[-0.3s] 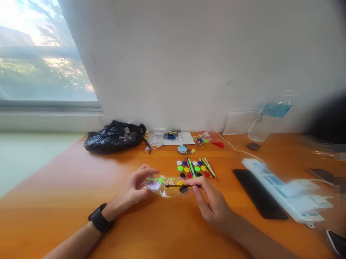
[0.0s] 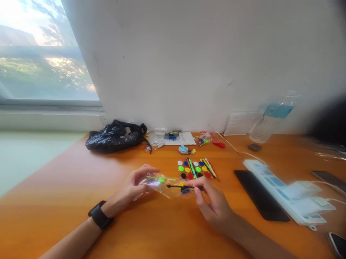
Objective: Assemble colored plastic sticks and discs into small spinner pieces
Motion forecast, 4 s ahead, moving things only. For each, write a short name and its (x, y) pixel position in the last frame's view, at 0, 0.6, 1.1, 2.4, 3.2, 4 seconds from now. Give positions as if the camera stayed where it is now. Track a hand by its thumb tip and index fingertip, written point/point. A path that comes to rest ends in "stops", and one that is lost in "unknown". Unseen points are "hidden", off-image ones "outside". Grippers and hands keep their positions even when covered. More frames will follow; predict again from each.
clear plastic bag of colorful spinners: (160, 184) (158, 176) (164, 187) (176, 194) (168, 199) (166, 192)
black arrow spinner with blue disc: (184, 189) (183, 178) (175, 188) (181, 188) (172, 202) (175, 192)
left hand: (154, 187)/(160, 173) (152, 179)/(154, 169) (163, 194)/(163, 176) (168, 202)/(168, 189) (171, 213)/(177, 194) (174, 208)/(178, 200)
right hand: (196, 191)/(187, 186) (196, 181)/(192, 181) (188, 187)/(185, 189) (185, 178)/(187, 189) (175, 193)/(180, 202) (174, 178)/(175, 179)

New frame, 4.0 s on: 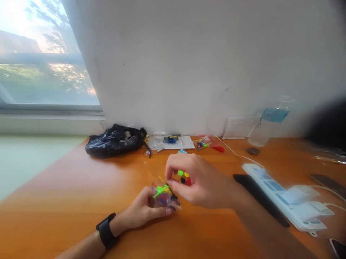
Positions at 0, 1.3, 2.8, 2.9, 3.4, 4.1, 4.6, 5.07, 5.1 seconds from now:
clear plastic bag of colorful spinners: (165, 197) (164, 197) (166, 206) (167, 206) (167, 208) (166, 201) (164, 199) (165, 201) (164, 202)
black arrow spinner with blue disc: (174, 197) (170, 202) (174, 209) (175, 209) (175, 209) (173, 201) (171, 199) (171, 203) (171, 203)
left hand: (173, 213)/(177, 205) (154, 172)/(156, 169) (157, 181)/(157, 178) (157, 180)/(157, 173) (157, 179)/(155, 184) (156, 177)/(154, 177) (154, 177)/(156, 179) (157, 181)/(156, 181) (157, 181)/(155, 181)
right hand: (173, 183)/(173, 184) (167, 173)/(163, 168) (159, 178)/(164, 182) (160, 178)/(165, 182) (165, 181)/(170, 182) (170, 178)/(170, 172) (171, 176)/(172, 175) (159, 180)/(161, 181) (159, 180)/(162, 182)

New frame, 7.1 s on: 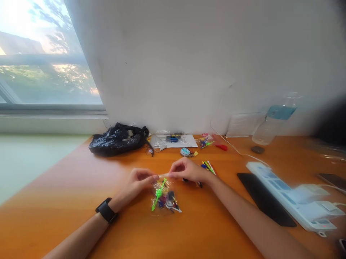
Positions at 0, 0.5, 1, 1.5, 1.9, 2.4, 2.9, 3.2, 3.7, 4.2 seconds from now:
clear plastic bag of colorful spinners: (165, 196) (168, 197) (169, 194) (169, 193) (172, 194) (170, 199) (169, 202) (171, 196) (177, 163) (213, 141)
black arrow spinner with blue disc: (171, 195) (173, 195) (174, 192) (174, 189) (176, 192) (175, 196) (175, 202) (176, 195) hidden hidden
left hand: (159, 178)/(158, 181) (161, 179)/(159, 183) (160, 178)/(158, 180) (160, 178)/(158, 185) (163, 183)/(160, 187) (163, 182)/(163, 182) (162, 182)/(159, 187) (160, 178)/(155, 186) (150, 164)/(157, 178) (151, 165)/(157, 179)
right hand: (169, 176)/(169, 177) (169, 180)/(167, 176) (173, 178)/(163, 176) (171, 176)/(162, 176) (165, 175)/(162, 176) (166, 183)/(164, 184) (165, 182)/(168, 187) (170, 177)/(174, 182) (184, 155)/(183, 156) (214, 140)/(219, 140)

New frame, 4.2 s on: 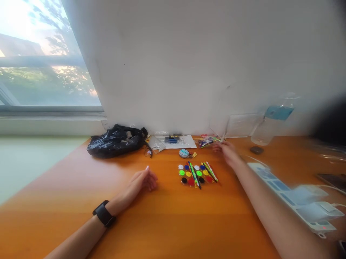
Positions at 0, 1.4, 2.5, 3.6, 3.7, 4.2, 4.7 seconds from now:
empty clear plastic bag: hidden (179, 140) (179, 140) (179, 140) (179, 140) (179, 140) (170, 141)
right hand: (213, 140)/(218, 141) (193, 152)/(187, 147) (194, 147)/(190, 145) (189, 150)/(186, 151) (188, 150)/(184, 150) (184, 149)/(181, 150) (178, 147)/(174, 140)

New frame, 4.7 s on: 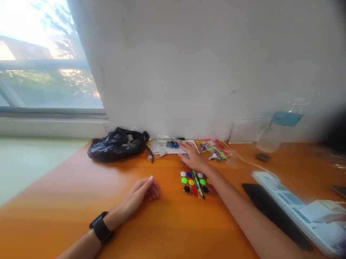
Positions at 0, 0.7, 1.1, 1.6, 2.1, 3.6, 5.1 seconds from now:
empty clear plastic bag: (172, 146) (151, 161) (153, 162) (157, 156) (153, 158) (162, 168) (167, 177)
left hand: (154, 176)/(158, 191) (152, 175)/(152, 181) (154, 176)/(152, 179) (156, 182)/(155, 181) (156, 177)/(155, 187) (150, 175)/(151, 184) (157, 184)/(156, 189)
right hand: (180, 153)/(176, 145) (157, 174)/(160, 169) (157, 174)/(164, 181) (159, 173)/(166, 177) (161, 175)/(166, 179) (159, 172)/(163, 178) (179, 163)/(176, 160)

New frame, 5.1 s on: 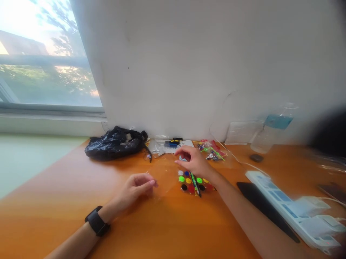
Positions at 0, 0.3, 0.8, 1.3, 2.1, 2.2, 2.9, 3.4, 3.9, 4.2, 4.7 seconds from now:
empty clear plastic bag: (165, 175) (162, 180) (160, 188) (158, 187) (152, 192) (152, 191) (153, 180) (157, 178) (154, 177) (159, 176) (152, 184)
left hand: (155, 181)/(155, 186) (156, 188)/(155, 184) (153, 185)/(153, 186) (150, 181)/(149, 182) (150, 181)/(149, 183) (150, 180)/(149, 182) (148, 173)/(146, 172) (139, 165)/(148, 167) (141, 168)/(144, 169) (156, 188)/(150, 162) (146, 189)/(155, 163)
right hand: (177, 161)/(175, 158) (180, 165)/(176, 166) (166, 170)/(168, 177) (165, 171)/(166, 169) (165, 173)/(165, 171) (165, 169)/(165, 172) (163, 168)/(165, 172) (161, 174)/(151, 176) (158, 174)/(148, 176) (157, 170)/(149, 172) (154, 174)/(142, 185)

